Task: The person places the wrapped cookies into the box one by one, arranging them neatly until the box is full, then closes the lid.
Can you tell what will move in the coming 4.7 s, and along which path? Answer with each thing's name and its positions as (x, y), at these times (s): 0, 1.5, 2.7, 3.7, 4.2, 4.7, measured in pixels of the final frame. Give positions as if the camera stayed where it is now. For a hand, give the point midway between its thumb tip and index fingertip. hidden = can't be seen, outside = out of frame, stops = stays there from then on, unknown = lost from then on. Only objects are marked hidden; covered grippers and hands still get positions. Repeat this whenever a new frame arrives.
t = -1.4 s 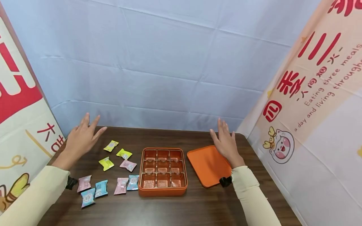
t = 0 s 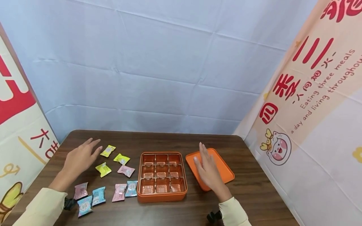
left hand: (105, 144) (128, 168) (132, 170) (131, 173) (128, 172) (126, 170)
right hand: (202, 151) (185, 164) stops

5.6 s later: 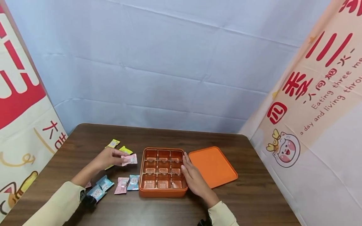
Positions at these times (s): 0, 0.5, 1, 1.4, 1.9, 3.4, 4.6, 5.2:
pink wrapped cookie: (130, 159) (133, 156) (136, 155) (139, 153) (143, 153) (149, 152) (150, 156) (150, 156)
left hand: (132, 159) (135, 156) (137, 154) (139, 153) (143, 152) (149, 149) (146, 146) (140, 149)

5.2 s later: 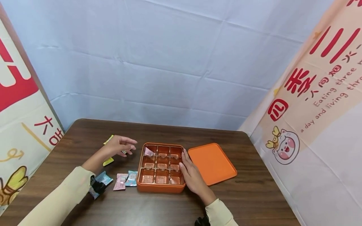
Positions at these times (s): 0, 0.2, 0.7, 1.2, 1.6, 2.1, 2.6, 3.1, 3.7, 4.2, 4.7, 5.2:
left hand: (139, 144) (137, 145) (133, 146) stops

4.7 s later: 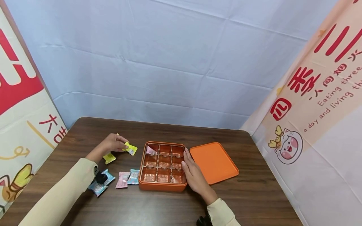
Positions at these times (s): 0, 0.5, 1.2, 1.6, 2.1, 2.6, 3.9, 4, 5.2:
yellow wrapped cookie: (131, 148) (131, 148) (132, 142) (135, 138) (139, 142) (143, 142) (147, 150) (146, 151) (148, 157)
left hand: (133, 145) (133, 144) (134, 138) (136, 135) (140, 138) (144, 139) (148, 147) (148, 148) (151, 154)

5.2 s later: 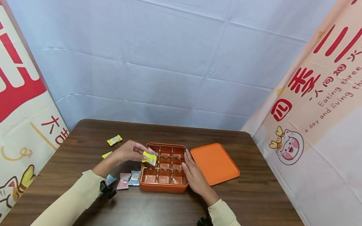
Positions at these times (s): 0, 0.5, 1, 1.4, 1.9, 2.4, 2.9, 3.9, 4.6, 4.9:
left hand: (152, 155) (152, 153) (150, 150) (147, 148) (134, 140) (123, 137) (117, 131) (118, 135) (120, 138) (122, 138)

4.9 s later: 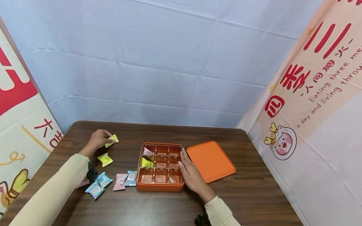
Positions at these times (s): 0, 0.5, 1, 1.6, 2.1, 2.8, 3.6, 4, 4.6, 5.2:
yellow wrapped cookie: (111, 141) (111, 140) (111, 139) (117, 137) (121, 137) (129, 139) (140, 148) (146, 153) (153, 157) (159, 162)
left hand: (117, 140) (116, 139) (118, 136) (119, 133) (121, 134) (128, 137) (140, 145) (145, 149) (153, 153) (159, 158)

